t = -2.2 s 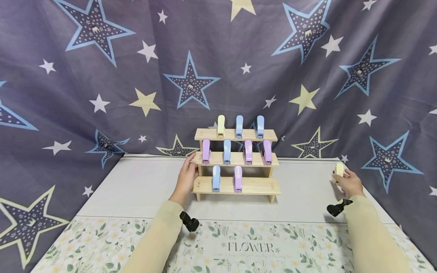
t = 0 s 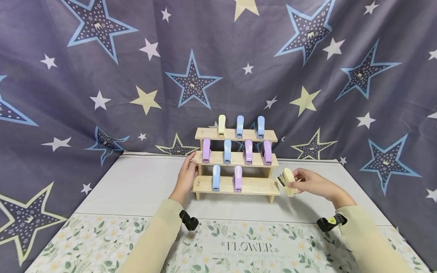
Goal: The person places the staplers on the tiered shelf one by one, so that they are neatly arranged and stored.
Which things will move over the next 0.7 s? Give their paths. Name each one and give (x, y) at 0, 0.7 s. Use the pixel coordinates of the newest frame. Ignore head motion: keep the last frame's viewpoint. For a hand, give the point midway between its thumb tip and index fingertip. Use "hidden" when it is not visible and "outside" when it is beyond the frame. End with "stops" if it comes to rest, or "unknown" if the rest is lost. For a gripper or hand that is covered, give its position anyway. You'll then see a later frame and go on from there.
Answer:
pale yellow stapler: (287, 181) (260, 179)
right hand: (283, 182) (256, 179)

